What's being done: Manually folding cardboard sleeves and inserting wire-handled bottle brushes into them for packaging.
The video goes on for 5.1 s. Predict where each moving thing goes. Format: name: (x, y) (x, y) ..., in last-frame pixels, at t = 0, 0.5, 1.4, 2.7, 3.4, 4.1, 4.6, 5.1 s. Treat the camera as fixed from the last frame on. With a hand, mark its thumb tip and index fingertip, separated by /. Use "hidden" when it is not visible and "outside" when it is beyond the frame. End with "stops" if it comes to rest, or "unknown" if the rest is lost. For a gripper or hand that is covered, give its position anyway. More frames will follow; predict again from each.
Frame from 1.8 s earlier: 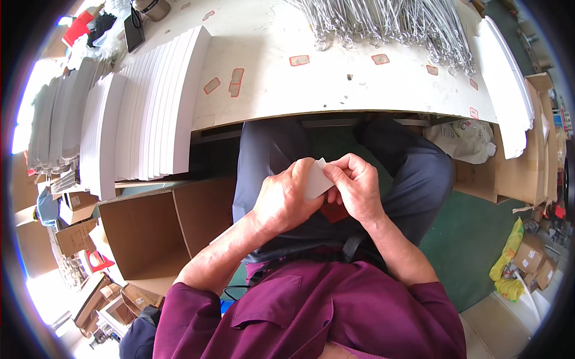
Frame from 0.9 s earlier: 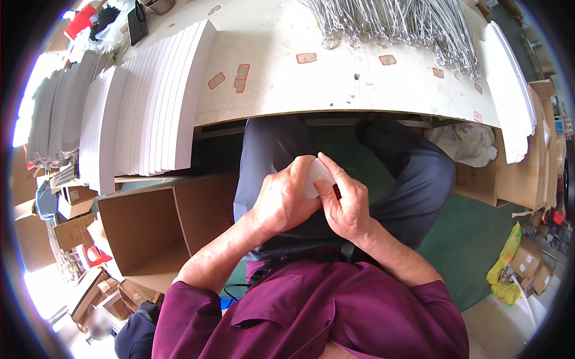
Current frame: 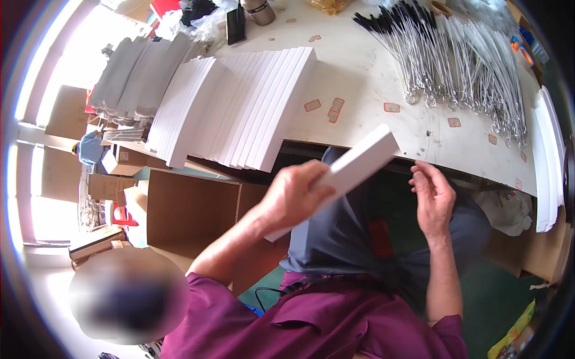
long white cardboard sleeve: (340, 178) (204, 98) hidden hidden hidden hidden hidden hidden
long white cardboard sleeve: hidden hidden (547, 168) (546, 156) (394, 148) (373, 146) (377, 150) (375, 153)
left hand: (332, 190)/(329, 174) (207, 107)/(200, 99) (363, 120)/(363, 109) (362, 119)/(363, 109) (422, 187)/(445, 154) (414, 176)/(432, 156) (411, 183)/(433, 160) (411, 187)/(431, 165)
right hand: (417, 173)/(417, 163) (442, 150)/(437, 147) (533, 209)/(546, 202) (540, 202)/(554, 199) (441, 196)/(452, 164) (440, 191)/(450, 182) (456, 190)/(446, 192) (453, 203)/(473, 185)

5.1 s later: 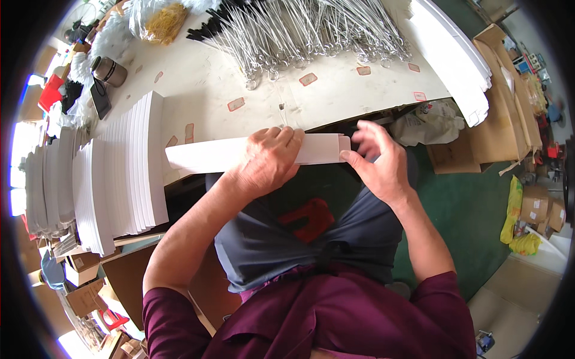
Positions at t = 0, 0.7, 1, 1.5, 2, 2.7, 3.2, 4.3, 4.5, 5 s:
long white cardboard sleeve: (244, 153) (296, 146) (285, 134) (274, 122) (276, 128) (282, 182) (268, 191) (251, 256) (251, 260) (279, 206)
left hand: (294, 164)/(301, 134) (289, 163)/(289, 128) (277, 155)/(269, 117) (274, 136)/(263, 108) (252, 164)/(226, 122) (289, 201)/(278, 166) (278, 207)/(257, 184) (289, 208)/(279, 185) (293, 208)/(279, 185) (290, 209)/(269, 177)
right hand: (344, 155)/(359, 126) (313, 158)/(308, 122) (310, 143)/(301, 109) (303, 124)/(290, 101) (327, 127)/(327, 89) (301, 178)/(286, 160) (302, 183)/(306, 157) (291, 191)/(291, 174) (288, 197)/(288, 181) (285, 194)/(285, 193)

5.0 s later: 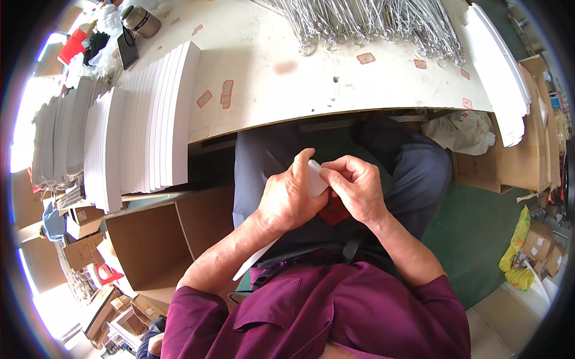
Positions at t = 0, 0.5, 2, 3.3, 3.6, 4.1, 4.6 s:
long white cardboard sleeve: (313, 183) (316, 181) (311, 167) (262, 73) stops
black-bristled wire brush set: hidden hidden hidden hidden (279, 22) (264, 20) (221, 8)
left hand: (323, 189)/(307, 150) (321, 190)/(308, 169) (323, 182)/(307, 146) (281, 63)/(288, 49) (286, 45)/(282, 42) (273, 35)/(282, 47) (213, 44)/(229, 55)
right hand: (323, 171)/(322, 170) (324, 164)/(328, 170) (330, 154)/(330, 134) (310, 69)/(314, 63) (309, 63)/(316, 63) (300, 44)/(297, 31) (300, 43)/(302, 22)

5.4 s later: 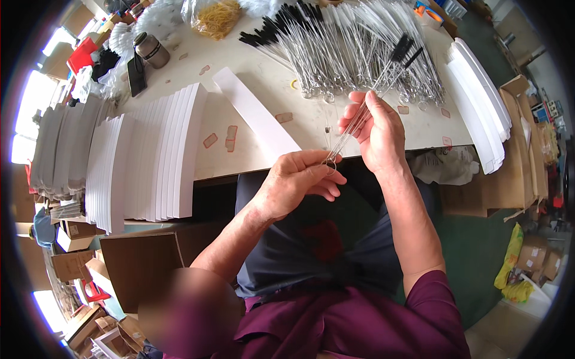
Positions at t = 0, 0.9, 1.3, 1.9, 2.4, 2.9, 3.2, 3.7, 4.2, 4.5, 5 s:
black-bristled wire brush set: (368, 106) (412, 108) (414, 98) (411, 96) (410, 96) (366, 63) (368, 62) (379, 48) (378, 124) (378, 138) (369, 127)
white-tipped wire brush set: hidden hidden hidden (358, 64) (344, 48) (344, 31) (335, 13) (362, 92) (358, 149) (363, 163) (364, 184)
left hand: (328, 166)/(340, 162) (360, 158)/(355, 165) (357, 100)/(352, 101) (361, 94)/(351, 89) (342, 62)/(343, 66) (340, 37)/(341, 44) (309, 13)/(309, 29) outside/(298, 21) (353, 89)/(343, 105) (362, 118)/(350, 126) (379, 124)/(370, 133)
right hand: (373, 92)/(351, 97) (418, 105)/(395, 99) (410, 97)/(397, 100) (409, 98)/(393, 104) (407, 99)/(392, 105) (366, 56)/(354, 64) (365, 58)/(354, 64) (390, 55)/(372, 70) (373, 148)/(355, 164) (377, 162)/(360, 169) (370, 156)/(344, 162)

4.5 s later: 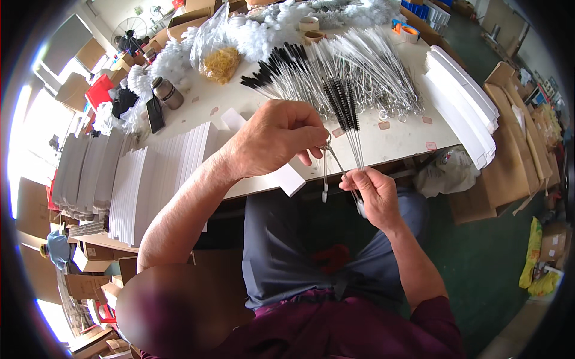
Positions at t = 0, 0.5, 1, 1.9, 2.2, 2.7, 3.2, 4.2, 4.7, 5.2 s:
long white cardboard sleeve: (268, 158) (268, 158) (268, 158) (268, 158) (260, 148) (271, 174) (214, 104) (239, 160) (263, 179) (276, 214)
black-bristled wire brush set: (356, 151) (342, 142) (339, 179) (340, 185) (359, 178) (372, 177) (380, 177) (333, 213) (332, 207) (332, 214)
white-tipped wire brush set: (332, 168) (340, 187) (334, 189) (338, 187) (357, 179) (371, 179) (380, 179) (336, 216) (335, 209) (335, 214)
left hand: (324, 133)/(319, 141) (336, 134)/(334, 143) (307, 121)/(305, 129) (315, 189)/(317, 173) (282, 193)/(285, 150) (278, 188)/(283, 163) (222, 83)/(230, 82) (218, 123)/(232, 125) (237, 151)/(252, 152) (310, 256)/(307, 251)
right hand: (356, 171)/(345, 180) (345, 165)/(327, 174) (343, 194)/(327, 205) (347, 198)/(340, 213) (368, 189)/(359, 207) (380, 187)/(370, 204) (389, 191)/(378, 208) (359, 222)/(365, 236) (340, 206)/(339, 207) (336, 211)/(348, 216)

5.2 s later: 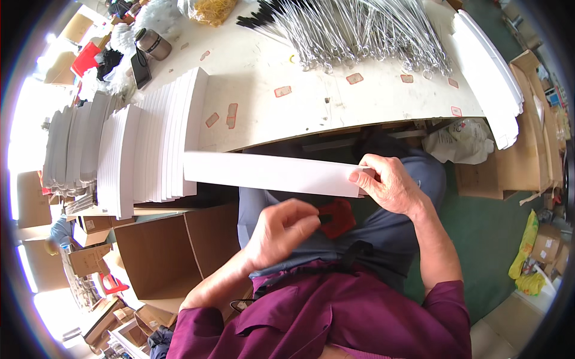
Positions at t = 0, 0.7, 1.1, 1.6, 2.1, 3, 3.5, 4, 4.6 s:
long white cardboard sleeve: (277, 174) (279, 217) (284, 217) (284, 217) (280, 219) (291, 207) stops
black-bristled wire brush set: (344, 175) (343, 187) (338, 191) (332, 192) (334, 196) hidden hidden hidden hidden
white-tipped wire brush set: (347, 176) (347, 185) (341, 187) (334, 188) (334, 191) hidden hidden hidden hidden
left hand: (315, 224)/(312, 216) (310, 215)/(304, 189) (315, 212)/(308, 187) (314, 214)/(306, 187) (316, 215)/(309, 188) (315, 215)/(304, 183) (316, 218)/(308, 185) stops
right hand: (349, 174)/(362, 179) (349, 165)/(365, 152) (346, 169)/(340, 166) (335, 181)/(334, 174) (336, 182)/(337, 180) (321, 206)/(321, 181) (325, 188)/(324, 178) (324, 188)/(323, 183) (328, 195)/(318, 191)

